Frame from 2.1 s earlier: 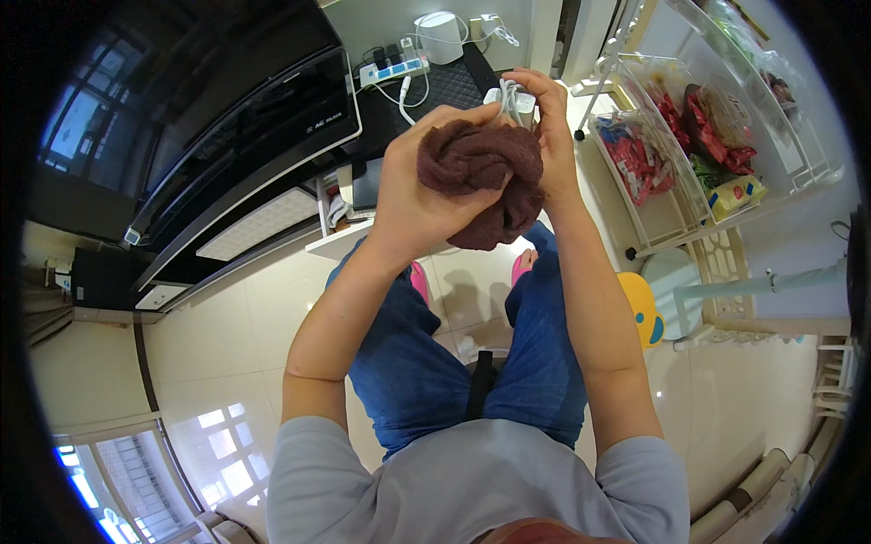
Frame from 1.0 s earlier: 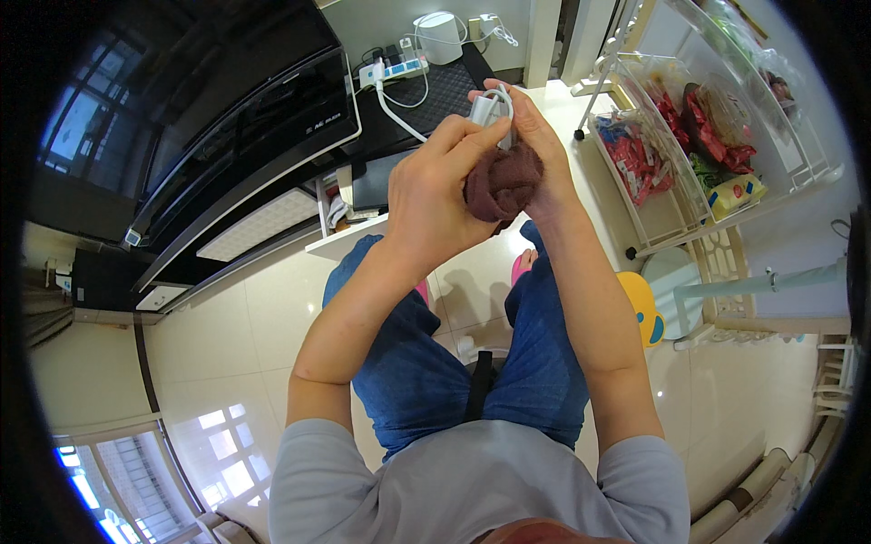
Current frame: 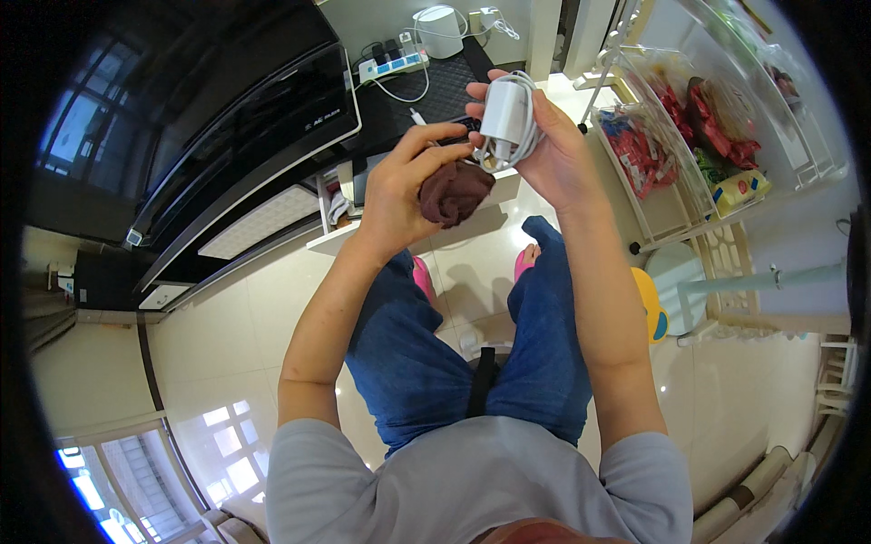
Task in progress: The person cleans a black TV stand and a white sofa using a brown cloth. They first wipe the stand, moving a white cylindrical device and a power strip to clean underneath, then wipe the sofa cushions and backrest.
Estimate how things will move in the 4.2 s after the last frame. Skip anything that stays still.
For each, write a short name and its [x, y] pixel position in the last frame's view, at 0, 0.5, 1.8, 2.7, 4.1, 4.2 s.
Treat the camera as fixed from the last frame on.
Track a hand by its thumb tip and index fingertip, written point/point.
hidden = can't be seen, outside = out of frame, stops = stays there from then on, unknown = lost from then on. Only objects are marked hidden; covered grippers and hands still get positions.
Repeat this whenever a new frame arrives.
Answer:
brown cloth: [455, 193] [423, 206] [407, 180] [430, 179] [430, 220] [434, 220]
white charger with coiled cable: [506, 117] [480, 127] [449, 176] [445, 136] [456, 159] [457, 160]
left hand: [458, 204]/[472, 150] [442, 196]/[434, 178] [435, 166]/[424, 153] [456, 153]/[432, 136] [448, 222]/[447, 209] [451, 222]/[450, 209]
right hand: [542, 88]/[492, 74] [472, 135]/[471, 95] [448, 152]/[441, 144] [470, 118]/[460, 79] [467, 167]/[470, 147] [476, 179]/[476, 158]

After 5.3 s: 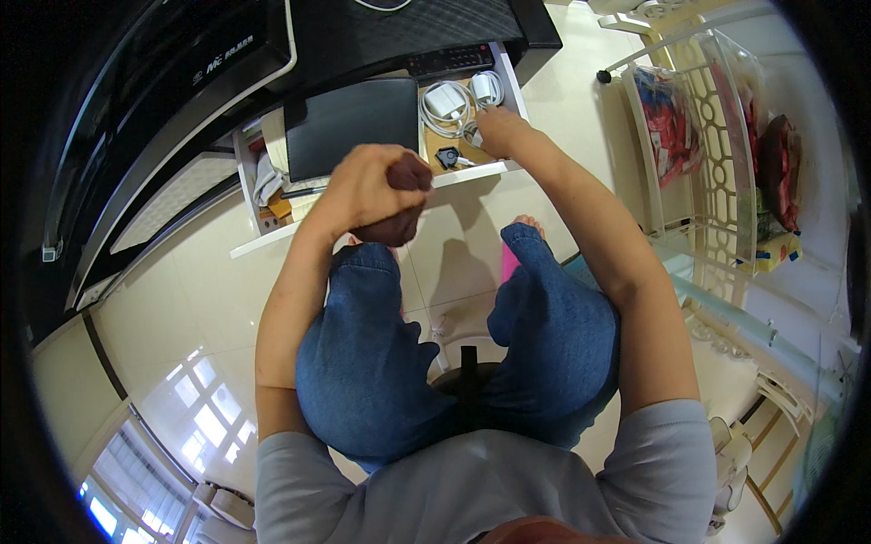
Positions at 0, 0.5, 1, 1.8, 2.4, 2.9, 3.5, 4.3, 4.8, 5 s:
brown cloth: [400, 194] [385, 169] [536, 79] [556, 122] [550, 123] [552, 122] [553, 122] [551, 122] [558, 122] [575, 120]
white charger with coiled cable: [445, 103] [445, 103] [445, 103] [466, 110] [466, 106] [476, 99] [493, 86] stops
left hand: [422, 194]/[423, 172] [412, 150]/[400, 140] [533, 43]/[529, 36] [449, 124]/[473, 101] [440, 125]/[456, 96] [479, 101]/[489, 89] [481, 119]/[493, 112] [476, 157]/[490, 132] [477, 185]/[489, 143] [461, 185]/[484, 154]
right hand: [490, 144]/[483, 124] [489, 134]/[485, 115] [545, 88]/[541, 62] [556, 128]/[571, 113] [551, 128]/[565, 115] [553, 128]/[567, 115] [553, 128]/[569, 116] [552, 129]/[568, 117] [565, 127]/[573, 117] [577, 129]/[595, 118]

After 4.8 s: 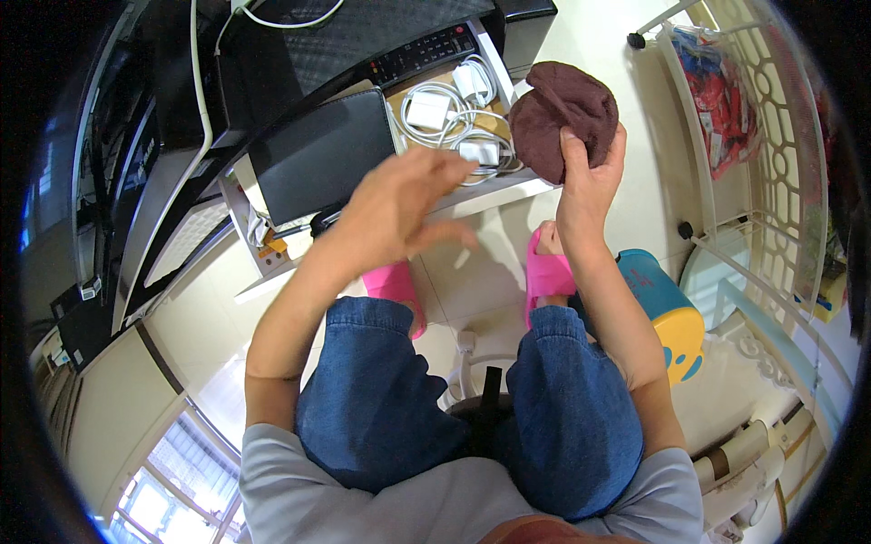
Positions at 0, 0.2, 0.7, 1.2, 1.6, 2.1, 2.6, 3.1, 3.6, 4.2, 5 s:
brown cloth: [563, 118] [588, 113] [577, 118] [545, 120] [518, 61] outside outside outside [344, 28] [387, 17] [356, 30]
white drawer: [381, 156] [375, 158] [367, 116] [296, 131] [312, 102] stops
left hand: [462, 217]/[472, 160] [443, 217]/[465, 178] [398, 98]/[393, 56] [398, 84]/[382, 44] [346, 128]/[320, 96] [350, 119]/[320, 80] [352, 125]/[321, 82] [358, 126]/[322, 84] [362, 127]/[325, 84] [367, 109]/[345, 72] [319, 110]/[311, 83]
right hand: [572, 126]/[585, 108] [590, 128]/[616, 107] [585, 128]/[604, 107] [552, 128]/[571, 106] [516, 70]/[554, 29] outside outside outside [376, 39]/[347, 2] [408, 40]/outside [369, 24]/[364, 11]

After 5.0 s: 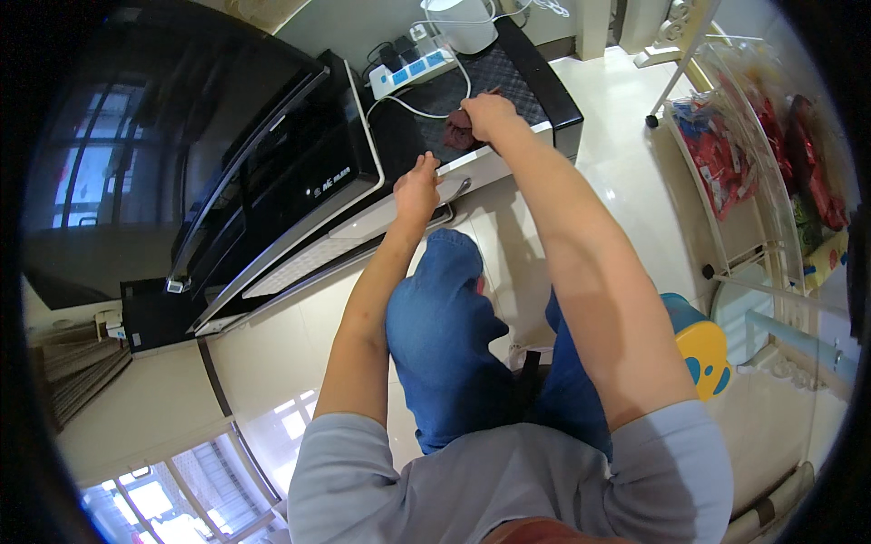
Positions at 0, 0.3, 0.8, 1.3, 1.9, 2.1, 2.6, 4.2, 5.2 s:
brown cloth: [465, 128] [477, 127] [342, 142] [439, 132] [435, 148] [438, 146] [438, 147] [446, 76] [499, 95]
white and blue power strip: [412, 69] [412, 69] [412, 69] [413, 70] [411, 75] [405, 77] [398, 81] stops
left hand: [438, 181]/[434, 160] [447, 182]/[438, 157] [355, 137]/[304, 127] [445, 155]/[434, 137] [444, 166]/[428, 166] [447, 165]/[431, 165] [442, 164]/[427, 163] [454, 82]/[444, 70] [505, 101]/[504, 87]
right hand: [475, 125]/[470, 114] [473, 128]/[463, 114] [316, 132]/[328, 134] [449, 66]/[462, 65] [448, 72]/[452, 74] [441, 76]/[443, 75] [442, 70]/[450, 74] [497, 35]/[499, 30] [497, 46]/[506, 39]

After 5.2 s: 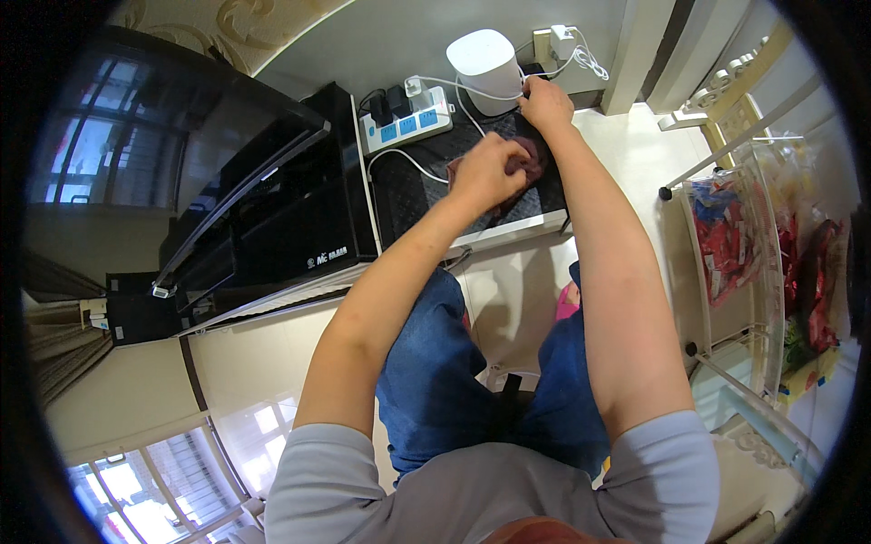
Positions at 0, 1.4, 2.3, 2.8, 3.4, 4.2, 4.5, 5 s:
brown cloth: [514, 166] [486, 196] [467, 77] [482, 75] [521, 77] [494, 167] [467, 190] [470, 212]
white cylindrical device: [486, 71] [528, 111] [571, 109] [577, 99] [583, 99] [541, 101] [516, 103] [542, 88]
left hand: [520, 174]/[522, 157] [487, 215]/[493, 193] [478, 85]/[468, 78] [493, 90]/[488, 84] [524, 86]/[532, 71] [496, 169]/[490, 158] [469, 184]/[449, 161] [471, 217]/[458, 196]
right hand: [520, 99]/[530, 91] [537, 114]/[516, 59] [579, 110]/[569, 60] [586, 99]/[583, 52] [600, 95]/[602, 60] [549, 102]/[542, 52] [518, 106]/[513, 56] [547, 84]/[546, 38]

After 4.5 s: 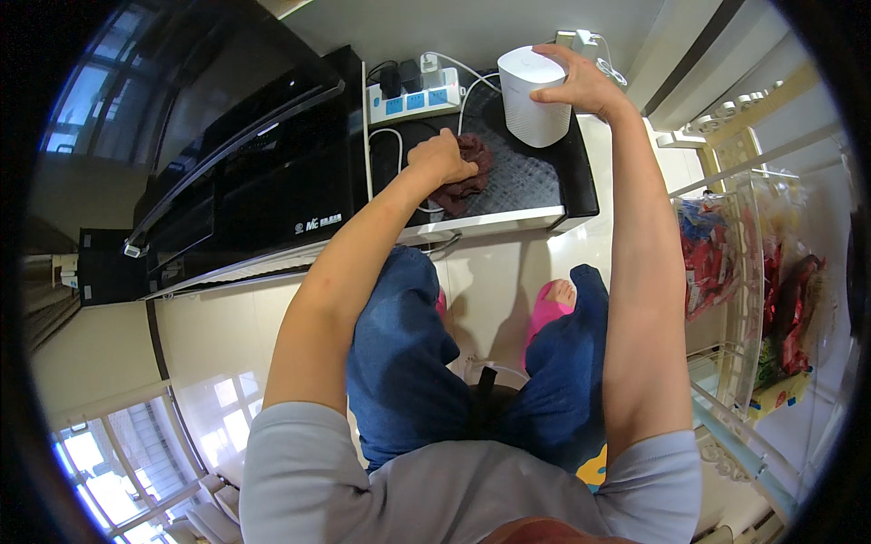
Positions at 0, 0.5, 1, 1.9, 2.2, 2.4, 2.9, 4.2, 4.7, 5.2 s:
brown cloth: [467, 174] [467, 196] [472, 189] [431, 242] [436, 235] [449, 222] [456, 237] [487, 194] [488, 192] [489, 169]
white cylindrical device: [535, 95] [562, 86] [562, 50] [500, 61] [503, 66] [503, 60] [503, 60] hidden hidden hidden
left hand: [470, 168]/[453, 142] [468, 201]/[456, 178] [479, 193]/[460, 177] [420, 255]/[424, 234] [428, 248]/[428, 224] [440, 237]/[436, 210] [448, 249]/[445, 221] [415, 215]/[418, 184] [451, 181]/[446, 170] [442, 191]/[436, 182]
right hand: [537, 98]/[538, 50] [568, 83]/[574, 40] [565, 47]/[596, 18] [494, 66]/[520, 30] [510, 53]/[526, 31] [485, 114]/[458, 92] [476, 152]/[492, 152] [491, 168]/[493, 160] [486, 169]/[489, 158] [493, 121]/[481, 121]

